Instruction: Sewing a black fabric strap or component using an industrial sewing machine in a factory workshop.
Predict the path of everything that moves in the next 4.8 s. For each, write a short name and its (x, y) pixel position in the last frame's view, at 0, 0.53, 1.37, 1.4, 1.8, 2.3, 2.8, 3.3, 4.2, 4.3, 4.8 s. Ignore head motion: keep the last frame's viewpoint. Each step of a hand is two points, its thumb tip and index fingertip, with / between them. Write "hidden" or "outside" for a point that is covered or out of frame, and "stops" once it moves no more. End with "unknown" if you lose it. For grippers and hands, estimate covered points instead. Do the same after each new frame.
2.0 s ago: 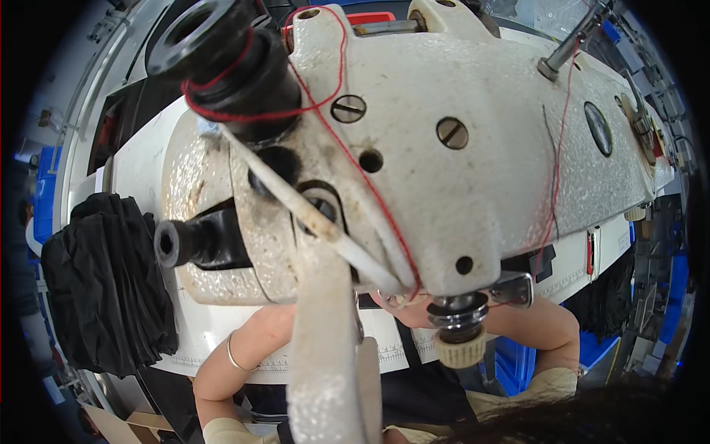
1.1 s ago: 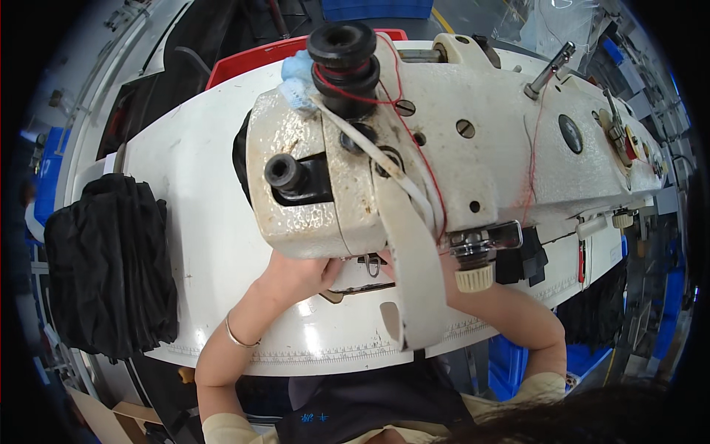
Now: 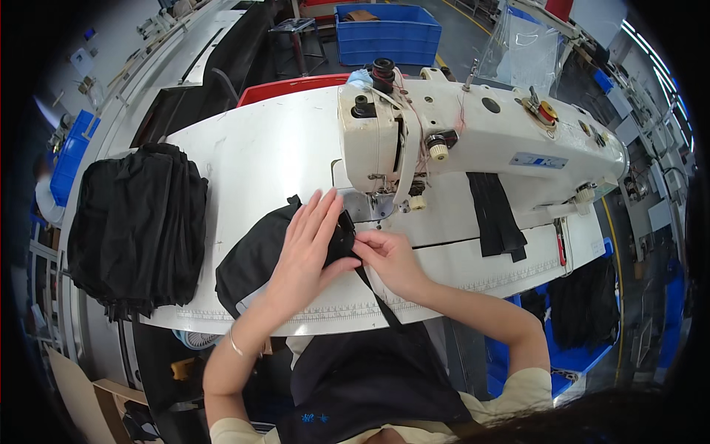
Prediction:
black fabric pouch: (266, 255) (266, 237) (264, 213) (265, 210) (300, 201) (298, 213) (294, 221) (274, 213) (257, 261) stops
black fabric strip: (375, 295) (356, 284) (365, 303) (364, 303) (378, 270) (378, 279) (378, 279) (374, 288) (368, 303) stops
left hand: (349, 255)/(338, 210) (344, 226)/(343, 211) (338, 215)/(344, 191) (337, 219)/(343, 193) (260, 252)/(273, 242) (250, 229)/(276, 216) (338, 263)/(335, 239) (338, 243)/(347, 222) (349, 267)/(351, 246) stops
right hand: (354, 246)/(347, 242) (377, 281)/(359, 269) (396, 269)/(384, 254) (397, 273)/(384, 257) (378, 345)/(365, 327) (322, 239)/(314, 218) (372, 292)/(355, 255) (381, 274)/(372, 246) (392, 281)/(398, 277) stops

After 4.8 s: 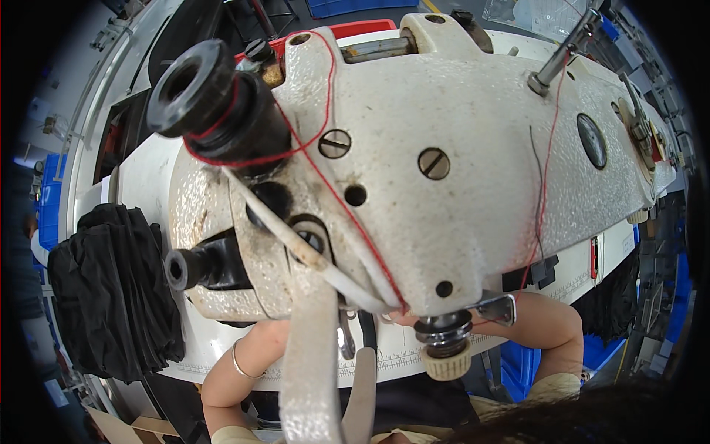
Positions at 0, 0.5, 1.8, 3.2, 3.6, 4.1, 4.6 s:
black fabric pouch: (233, 323) (230, 320) (213, 294) (228, 283) (235, 264) (227, 284) (255, 324)
black fabric strip: (366, 331) (368, 328) hidden (355, 370) (364, 316) hidden hidden
left hand: (335, 312)/(333, 288) (340, 310)/(336, 288) (328, 287)/(343, 265) (331, 279)/(344, 258) (335, 274)/(329, 261) (304, 269)/(319, 253) (354, 299)/(348, 306)
right hand: (391, 307)/(395, 302) (392, 309)/(396, 305) (387, 303)/(374, 297) (387, 293)/(380, 284) (397, 286)/(387, 275) (393, 306)/(377, 295) (394, 318)/(382, 308)

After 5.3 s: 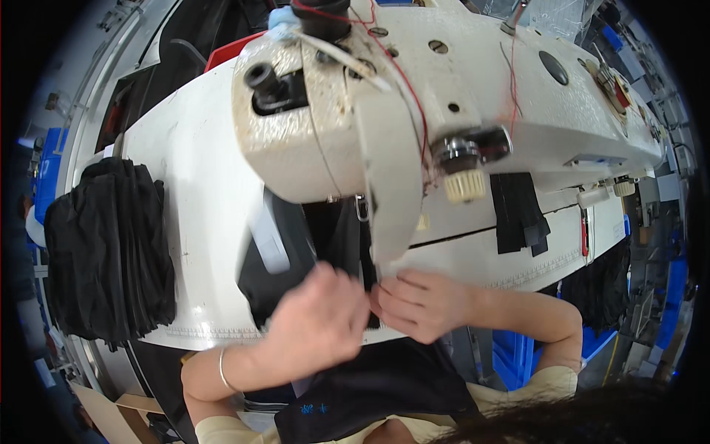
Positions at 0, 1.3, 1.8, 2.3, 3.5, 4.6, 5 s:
black fabric pouch: (294, 255) (306, 288) hidden hidden hidden (275, 254) (236, 132)
left hand: (337, 319)/(338, 305) (359, 332)/(369, 314) (360, 332)/(372, 313) (341, 273)/(353, 260) (336, 298)/(345, 260) (336, 269)/(355, 248) (332, 230)/(345, 213)
right hand: (394, 306)/(378, 295) (402, 331)/(391, 316) (404, 334)/(392, 316) (397, 280)/(390, 271) (397, 267)/(393, 257) (394, 235)/(391, 221) (395, 243)/(393, 238)

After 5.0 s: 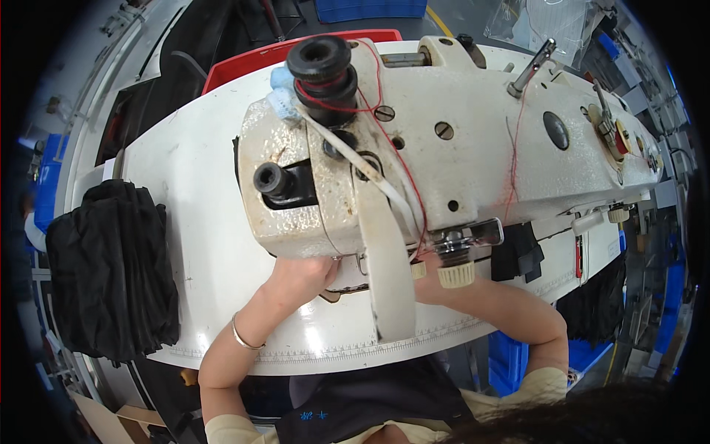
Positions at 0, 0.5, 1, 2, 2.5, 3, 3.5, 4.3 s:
black fabric pouch: (237, 161) (259, 181) (374, 369) (540, 310) hidden hidden hidden hidden
black fabric pouch: hidden hidden hidden hidden (87, 306) hidden (260, 316) (240, 314)
left hand: (332, 258)/(345, 242) (338, 246)/(343, 234) (408, 430)/(414, 411) (370, 358)/(375, 345) (101, 401)/(87, 386) (122, 283)/(109, 265) (291, 331)/(291, 314) (258, 285)/(254, 261)
right hand: (393, 270)/(391, 266) (379, 260)/(379, 248) (383, 375)/(366, 320) (526, 340)/(530, 336) (150, 366)/(113, 339) unknown

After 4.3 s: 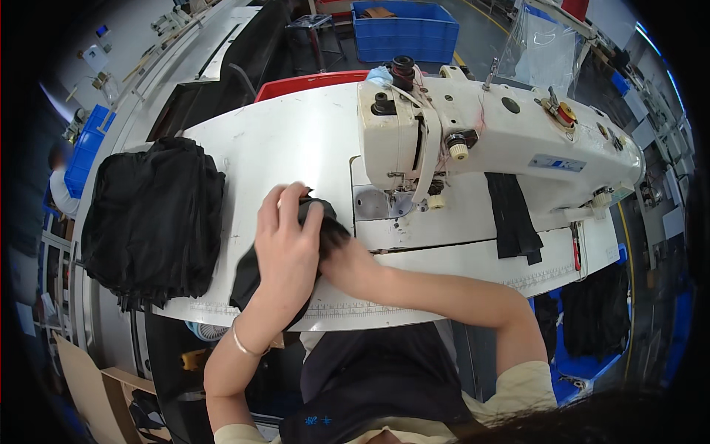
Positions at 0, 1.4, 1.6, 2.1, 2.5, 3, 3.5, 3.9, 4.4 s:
black fabric pouch: (283, 261) (360, 240) (350, 227) stops
black fabric strip: hidden hidden hidden hidden (538, 294) (401, 321) (391, 322) (305, 370) (413, 313)
left hand: (310, 230)/(314, 206) (329, 222)/(335, 210) (405, 269)/(418, 258) (485, 177)/(483, 169) (518, 215)/(513, 217) (396, 330)/(395, 306) (309, 316)/(302, 304) (291, 361)/(288, 358) (379, 289)/(390, 257)
right hand: (334, 278)/(319, 258) (494, 173)/(492, 163) (489, 174)/(487, 166) (496, 182)/(493, 169) (535, 318)/(531, 282) (407, 336)/(404, 305) (477, 315)/(473, 313) (443, 355)/(444, 332) (413, 331)/(407, 307)

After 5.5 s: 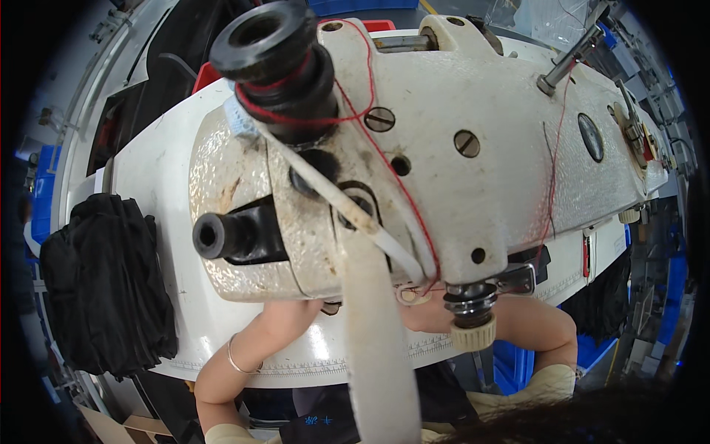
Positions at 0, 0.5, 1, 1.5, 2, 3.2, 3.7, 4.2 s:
black fabric pouch: hidden hidden hidden hidden hidden (268, 266) (252, 287) (256, 308)
black fabric strip: hidden hidden hidden hidden hidden (373, 314) (375, 348) hidden
left hand: (325, 290)/(329, 268) (325, 300)/(339, 281) (330, 294)/(344, 275) (325, 298)/(342, 275) (328, 304)/(344, 286) (324, 309)/(327, 289) (339, 303)/(353, 285) (334, 307)/(351, 292)
right hand: (398, 302)/(400, 295) (391, 312)/(393, 306) (387, 312)/(382, 307) (388, 310)/(388, 305) (388, 308)/(390, 303) (402, 279)/(396, 270) (387, 300)/(375, 290) (394, 318)/(383, 299)

